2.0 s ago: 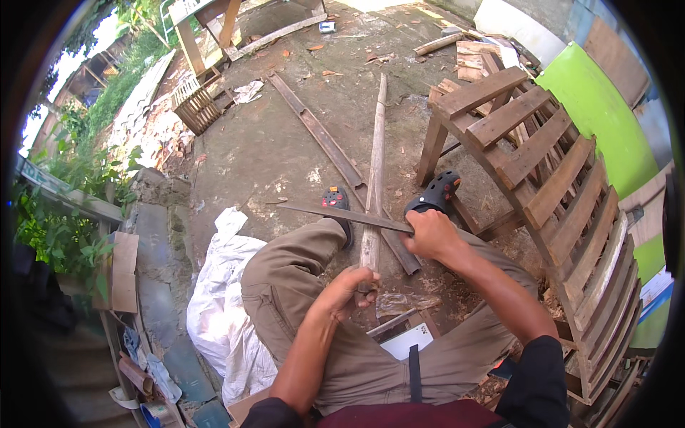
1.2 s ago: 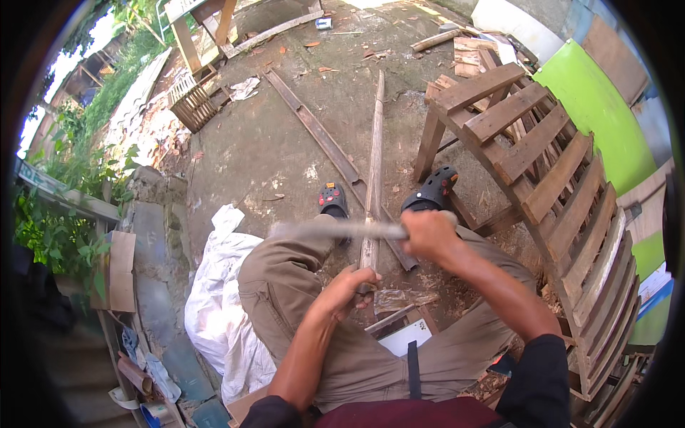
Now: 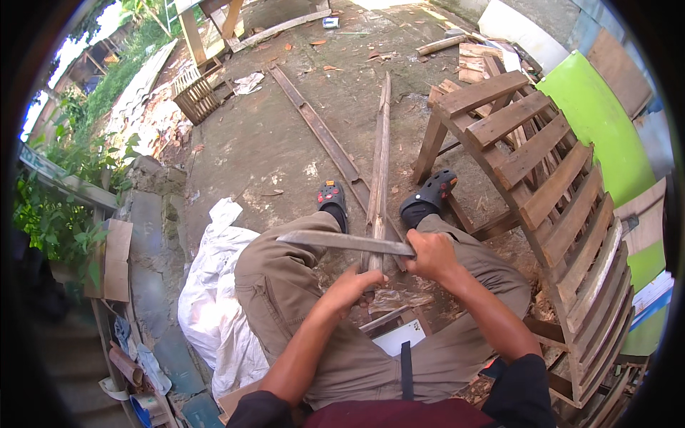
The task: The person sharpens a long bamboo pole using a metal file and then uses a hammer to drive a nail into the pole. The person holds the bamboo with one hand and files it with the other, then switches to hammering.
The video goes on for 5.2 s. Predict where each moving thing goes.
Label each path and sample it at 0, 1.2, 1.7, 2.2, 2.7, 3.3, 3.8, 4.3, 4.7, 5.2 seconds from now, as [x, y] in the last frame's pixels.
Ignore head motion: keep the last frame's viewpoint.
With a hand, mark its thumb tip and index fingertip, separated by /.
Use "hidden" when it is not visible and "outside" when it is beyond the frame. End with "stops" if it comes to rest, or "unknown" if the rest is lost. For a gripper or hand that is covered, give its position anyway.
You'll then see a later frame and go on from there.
machete with wooden handle: [359, 244] [359, 220] [384, 204] [359, 226] [340, 256] [355, 242] [399, 194] [338, 248] [376, 218] [342, 239]
left hand: [384, 276]/[379, 274] [368, 273]/[369, 278] [376, 278]/[374, 279] [374, 280]/[370, 278] [373, 280]/[371, 282] [375, 283]/[370, 279] [377, 281]/[359, 276] [357, 275]/[374, 273] [339, 266]/[371, 266] [320, 262]/[354, 263]
right hand: [405, 252]/[416, 243] [402, 245]/[415, 239] [408, 239]/[418, 231] [397, 243]/[406, 235] [392, 246]/[400, 237] [406, 245]/[415, 237] [420, 231]/[429, 226] [395, 248]/[404, 240] [398, 243]/[409, 237] [388, 255]/[397, 252]

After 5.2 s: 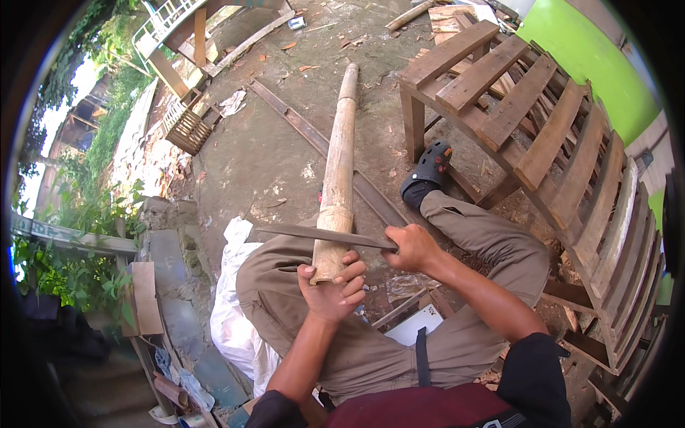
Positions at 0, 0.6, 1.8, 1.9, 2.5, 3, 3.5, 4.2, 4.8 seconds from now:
long split bamboo pole: [339, 173] [336, 173] [335, 178] [338, 177] [323, 170] [331, 174] [324, 173] [330, 170] [341, 169]
machete with wooden handle: [337, 238] [317, 238] [339, 202] [332, 212] [406, 203] [355, 230] [369, 211] [396, 218] [399, 220]
left hand: [307, 268]/[342, 262] [301, 269]/[331, 260] [303, 270]/[334, 263] [304, 271]/[337, 264] [287, 253]/[333, 236] [297, 248]/[334, 240] [296, 253]/[328, 243] [317, 256]/[308, 225] [348, 275]/[322, 244]
right hand: [386, 245]/[397, 239] [368, 237]/[377, 232] [367, 227]/[379, 221] [370, 229]/[381, 224] [412, 241]/[418, 244] [384, 257]/[391, 251] [388, 239]/[397, 235] [408, 243]/[417, 244] [410, 239]/[420, 241]

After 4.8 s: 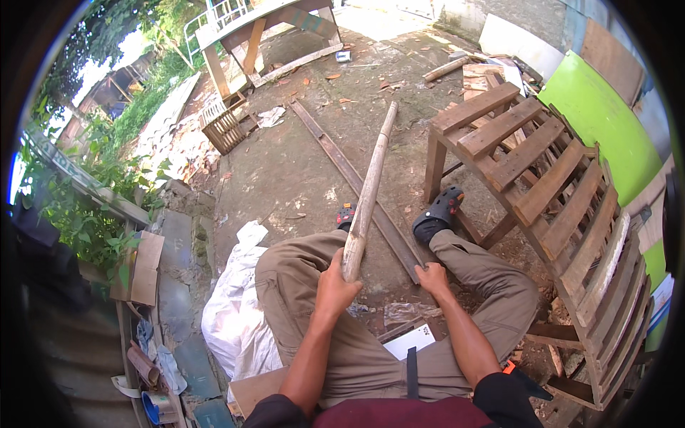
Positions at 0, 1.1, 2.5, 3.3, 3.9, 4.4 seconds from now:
long split bamboo pole: [369, 190] [313, 24] [288, 228] [345, 22] outside outside

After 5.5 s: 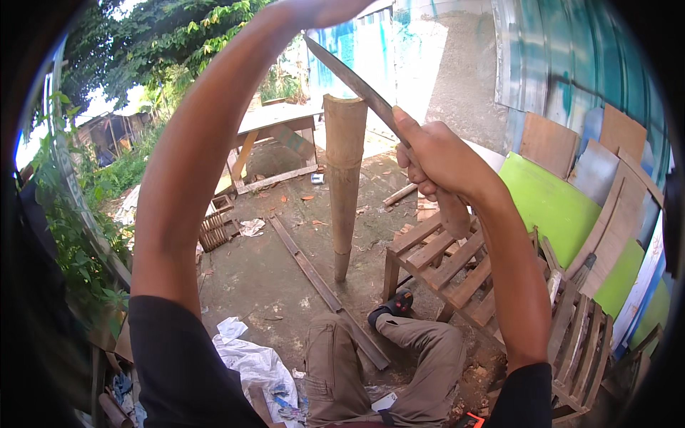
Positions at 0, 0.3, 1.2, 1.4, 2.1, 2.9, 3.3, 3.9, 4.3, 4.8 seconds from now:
long split bamboo pole: [344, 187] [344, 187] [344, 187] [344, 187] [288, 210] [343, 191] [370, 283] stops
machete with wooden handle: [380, 107] [382, 106] [265, 129] [227, 149] [206, 187] [316, 172] [321, 193] [336, 271] [337, 282] [338, 292]
left hand: outside outside [264, 134]/[285, 141] [224, 157]/[252, 175] [196, 199]/[229, 224] [302, 203]/[315, 218] [306, 228]/[318, 245] [328, 300]/[340, 300] [331, 308]/[344, 304] [340, 333]/[356, 328]
right hand: [382, 109]/[401, 161] [389, 96]/[408, 150] [274, 117]/[292, 124] [282, 133]/[319, 111] [269, 190]/[282, 166] [334, 197]/[346, 184] [370, 244]/[377, 238] [452, 393]/[451, 399] [453, 415]/[448, 423] [417, 354]/[414, 356]

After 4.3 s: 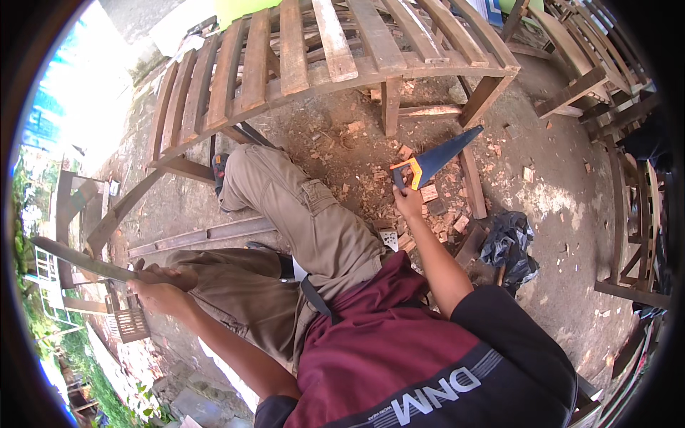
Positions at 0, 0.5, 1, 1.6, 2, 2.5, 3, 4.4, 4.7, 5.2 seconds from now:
long split bamboo pole: [121, 210] [121, 210] [121, 210] [121, 210] [88, 145] [117, 84] [113, 86] [123, 100] stops
machete with wooden handle: [102, 267] [123, 262] [139, 259] [78, 217] [62, 101] [148, 20] [210, 11] [261, 76] stops
left hand: [130, 281]/[142, 258] [165, 279]/[176, 254] [178, 271]/[187, 241] [95, 250]/[98, 238] [75, 137]/[68, 145] [118, 86]/[114, 94] [119, 88]/[110, 96] [410, 216]/[410, 211] stops
right hand: [391, 187]/[398, 197] [228, 207]/[236, 208] [216, 269]/[198, 241] [113, 218]/[115, 198] [87, 92]/[101, 84] [175, 43]/[186, 24] [235, 53]/[247, 39] [491, 271]/[502, 274] [484, 270]/[495, 272] [498, 269]/[502, 269]

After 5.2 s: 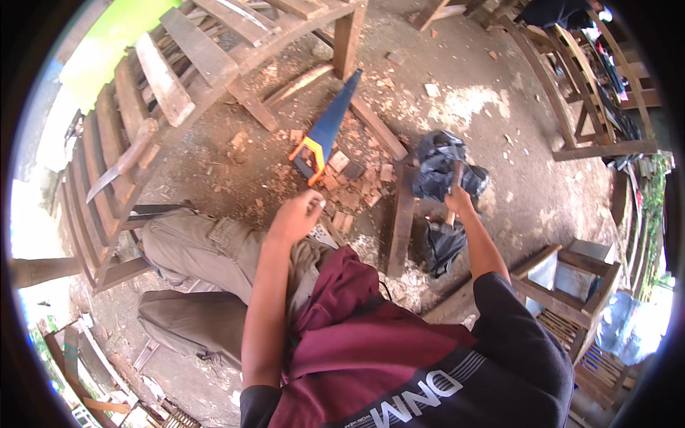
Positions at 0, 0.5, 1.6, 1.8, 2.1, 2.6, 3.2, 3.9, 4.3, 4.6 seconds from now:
long split bamboo pole: [48, 271] [48, 271] hidden hidden [31, 282] [44, 307] [56, 314] [45, 301] [46, 323] [49, 331]
machete with wooden handle: [121, 166] [121, 166] [116, 172] [118, 169] [68, 190] [36, 284] [31, 274] hidden hidden hidden
hammer with wooden handle: [454, 195] [342, 164] hidden hidden hidden hidden hidden hidden hidden hidden
left hand: [321, 205]/[318, 200] [238, 204]/[247, 197] unknown
right hand: [444, 195]/[449, 191] [330, 170]/[336, 167] [129, 172]/[134, 147] [132, 169]/[143, 146] [93, 186]/[115, 183] [59, 279]/[75, 280] [54, 269]/[70, 275] [52, 294]/[66, 280] [49, 293]/[66, 278] [49, 301]/[67, 284]

